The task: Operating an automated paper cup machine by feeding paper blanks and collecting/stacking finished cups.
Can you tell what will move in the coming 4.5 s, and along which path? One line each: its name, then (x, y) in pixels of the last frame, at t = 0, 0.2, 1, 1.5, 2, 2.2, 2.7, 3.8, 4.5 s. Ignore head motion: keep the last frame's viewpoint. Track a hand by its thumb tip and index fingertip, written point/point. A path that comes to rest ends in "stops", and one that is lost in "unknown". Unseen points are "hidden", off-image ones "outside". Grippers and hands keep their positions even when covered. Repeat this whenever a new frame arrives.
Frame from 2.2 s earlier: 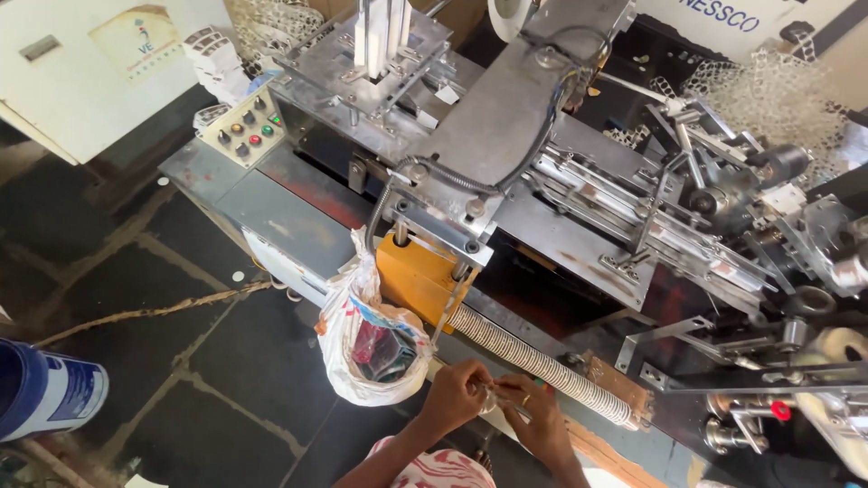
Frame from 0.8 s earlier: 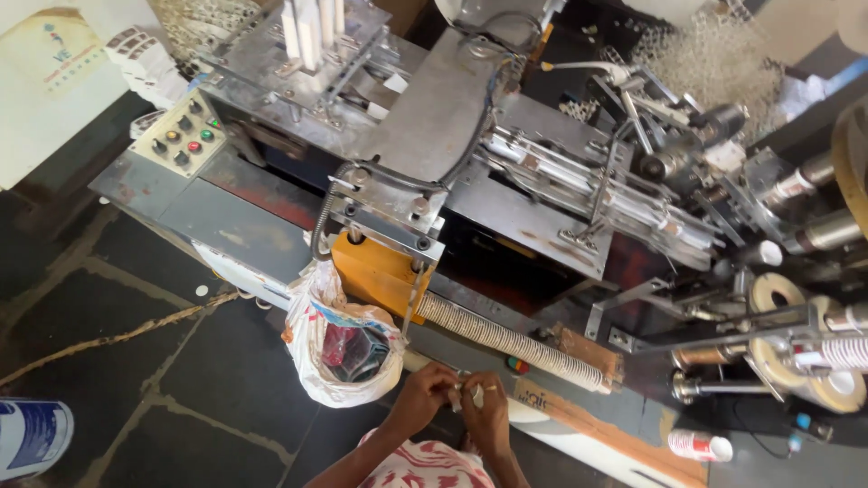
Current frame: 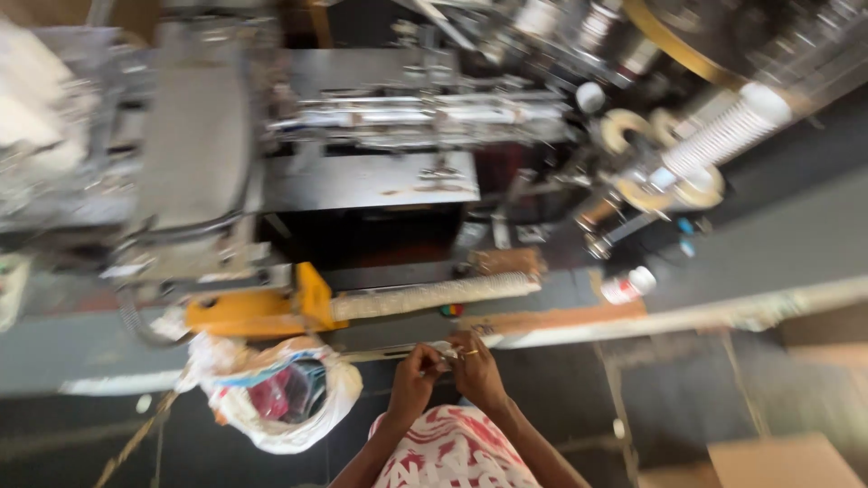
cup stack wrapped in green-printed plastic: (445, 355) (484, 352) (727, 398) (796, 401) outside stops
stack of brown-and-white paper cups: (387, 302) (387, 302) (387, 302) (387, 302) (427, 282) (427, 276) (464, 213) (435, 245) (437, 243)
stack of brown-and-white paper cups: (486, 287) (486, 287) (486, 287) (486, 287) (502, 277) (504, 272) (513, 217) (479, 207) (459, 247)
left hand: (441, 365)/(438, 362) (449, 359)/(445, 353) (562, 373)/(568, 371) (594, 364)/(599, 350) (363, 297)/(365, 273) (377, 297)/(372, 273) (440, 248)/(417, 223) (442, 252)/(424, 230) (450, 256)/(414, 216)
right hand: (453, 358)/(451, 348) (466, 365)/(458, 353) (566, 369)/(578, 366) (695, 421)/(717, 409) (534, 292)/(545, 267) (534, 281)/(538, 254) (532, 241)/(524, 193) (463, 262)/(473, 235) (449, 262)/(466, 210)

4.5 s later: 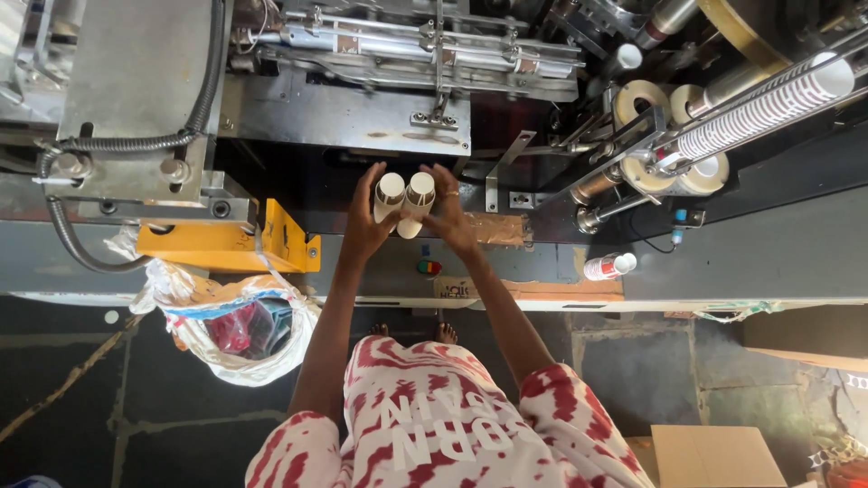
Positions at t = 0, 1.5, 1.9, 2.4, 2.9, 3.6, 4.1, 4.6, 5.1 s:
stack of brown-and-white paper cups: (416, 203) (402, 189) stops
stack of red-and-white paper cups: (762, 110) (762, 110) (762, 110) (762, 110) (762, 110) (762, 110) (762, 110) (762, 110) (728, 83)
clear plastic sleeve with green print: hidden hidden (267, 336) (96, 451) (297, 327) (398, 315) (429, 314) (426, 290) (452, 324)
left hand: (411, 212)/(375, 164) (290, 326)/(276, 318) (248, 341)/(256, 335) (199, 382)/(201, 370) (368, 325)/(355, 302) (395, 315)/(406, 308) (422, 387)/(414, 375) (432, 354)/(446, 346) (445, 358)/(440, 348)
right hand: (410, 218)/(435, 164) (343, 316)/(338, 301) (299, 327)/(290, 325) (289, 350)/(285, 344) (379, 320)/(387, 314) (415, 346)/(408, 341) (452, 384)/(445, 378) (816, 89)/(861, 91) (664, 126)/(694, 88)

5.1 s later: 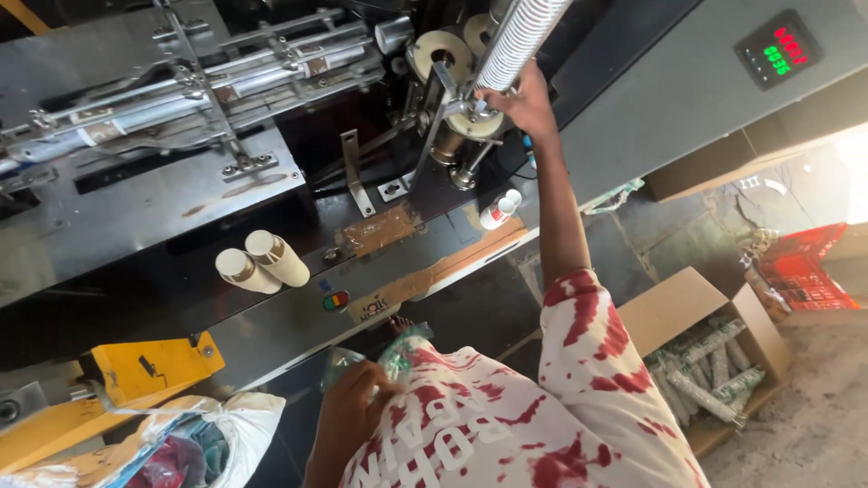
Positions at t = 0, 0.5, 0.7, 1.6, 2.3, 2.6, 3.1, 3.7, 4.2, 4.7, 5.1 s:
stack of red-and-white paper cups: (518, 43) (516, 47) (510, 48) (460, 86) (333, 327) (350, 352) (367, 335) (377, 342) (383, 346) (372, 333) (374, 330)
clear plastic sleeve with green print: (391, 358) (375, 351) (371, 363) (336, 329) (335, 340) (352, 340) (379, 303) (335, 345) (383, 336) (372, 322) (374, 319)
left hand: (399, 393)/(391, 386) (357, 375)/(368, 353) (356, 381)/(365, 360) (336, 341)/(323, 313) (348, 345)/(320, 316) (370, 362)/(341, 321) (399, 352)/(384, 324) (307, 332)/(315, 337) (375, 349)/(370, 337) (376, 322)/(360, 321) (379, 329)/(371, 322)
right hand: (486, 98)/(494, 57) (480, 100)/(493, 67) (474, 103)/(492, 60) (380, 255)/(375, 227) (344, 348)/(331, 300) (375, 363)/(357, 354) (366, 293)/(374, 265) (358, 355)/(343, 342) (369, 321)/(370, 322) (379, 323)/(371, 321) (382, 323)/(378, 309)

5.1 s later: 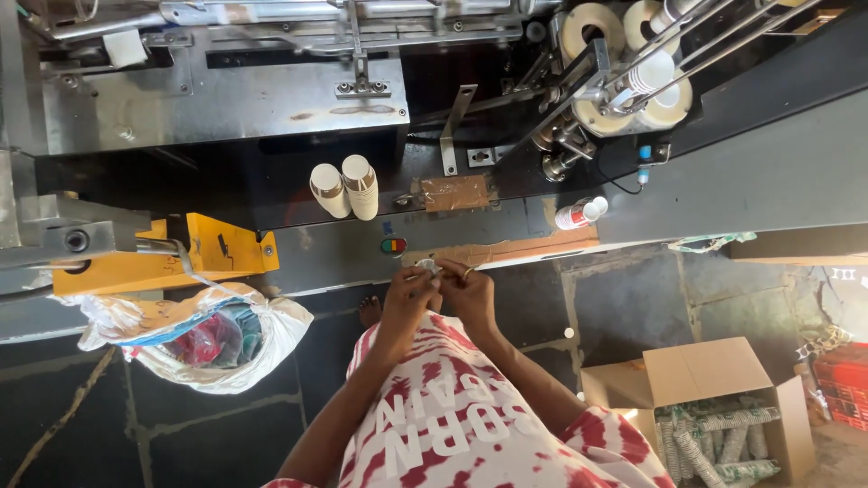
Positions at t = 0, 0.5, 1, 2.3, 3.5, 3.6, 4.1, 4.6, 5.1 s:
stack of red-and-white paper cups: (430, 282) (433, 291) (440, 289) hidden (713, 443) stops
clear plastic sleeve with green print: (430, 271) (432, 280) (441, 285) hidden (713, 443) stops
clear plastic sleeve with green print: hidden hidden hidden hidden (364, 353) (391, 325) (414, 295) (431, 301) (450, 304)
left hand: (435, 282)/(427, 273) (424, 293)/(429, 278) (435, 294)/(435, 294) (261, 330)/(243, 326) (339, 382)/(324, 373) (334, 378)/(328, 380) (411, 296)/(387, 254) (407, 280)/(412, 275) (435, 295)/(426, 299)
right hand: (439, 278)/(439, 263) (439, 286)/(435, 273) (445, 302)/(438, 288) (475, 339)/(473, 331) (414, 328)/(390, 326) (445, 309)/(420, 304) (437, 323)/(426, 321) (468, 312)/(460, 315) (466, 304)/(479, 314)

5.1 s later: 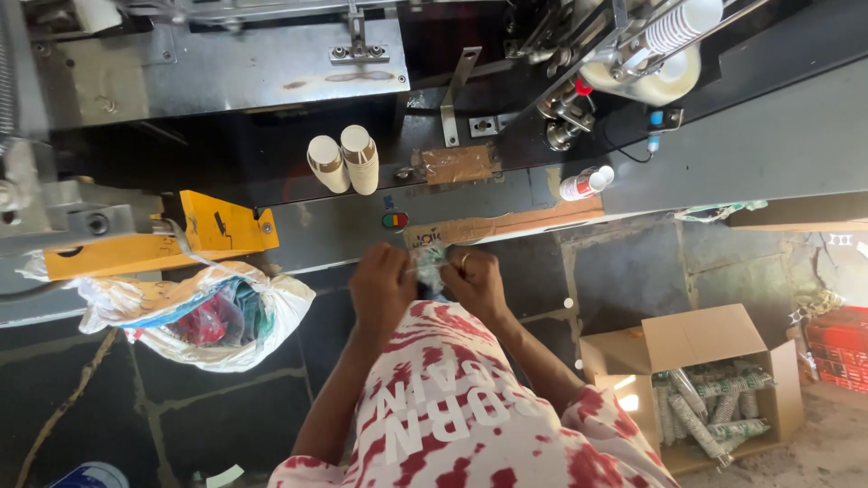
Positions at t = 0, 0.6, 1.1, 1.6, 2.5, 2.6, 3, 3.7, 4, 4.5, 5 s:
stack of brown-and-white paper cups: (359, 159) (359, 159) (359, 159) (359, 159) (378, 219) (382, 231) (384, 278) (402, 307) (429, 258) (335, 306) (350, 301)
clear plastic sleeve with green print: (430, 268) (436, 291) (433, 294) (407, 241) (395, 227) (396, 247) (384, 284) (412, 287) (460, 220) (350, 288) (373, 285)
left hand: (413, 260)/(404, 263) (439, 275)/(434, 273) (431, 319)/(434, 313) (384, 232)/(386, 216) (359, 226)/(359, 224) (359, 226)/(360, 226) (370, 221)/(370, 219) (442, 222)/(445, 219) (417, 290)/(424, 198) (421, 261)/(406, 243) (415, 280)/(407, 274)
right hand: (448, 269)/(461, 279) (447, 297)/(455, 285) (455, 317)/(464, 311) (393, 176)/(399, 187) (371, 182)/(369, 191) (369, 203)/(374, 203) (387, 242)/(381, 220) (421, 300)/(418, 275) (421, 247)/(421, 237) (446, 215)/(447, 222) (432, 262)/(418, 265)

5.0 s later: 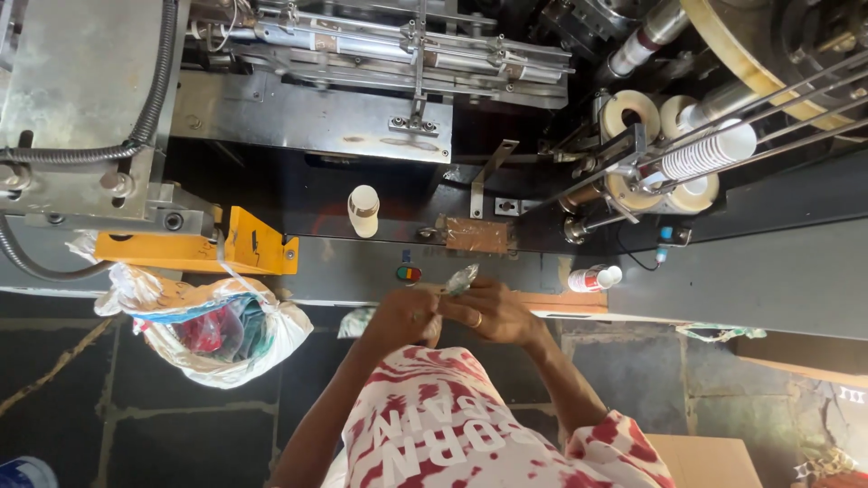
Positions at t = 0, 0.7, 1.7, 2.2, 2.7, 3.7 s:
stack of brown-and-white paper cups: (369, 323) (442, 341) (419, 277) (474, 286) (476, 360) hidden
clear plastic sleeve with green print: (393, 312) (440, 334) (420, 281) (469, 290) (473, 347) hidden
left hand: (433, 317)/(427, 309) (438, 316)/(424, 316) (440, 327)/(441, 310) (440, 327)/(446, 314) (451, 311)/(460, 307) (266, 330)/(251, 337)
right hand: (453, 303)/(440, 302) (442, 307)/(438, 313) (445, 319)/(441, 300) (457, 325)/(454, 301) (486, 353)/(485, 358) (421, 346)/(420, 333)

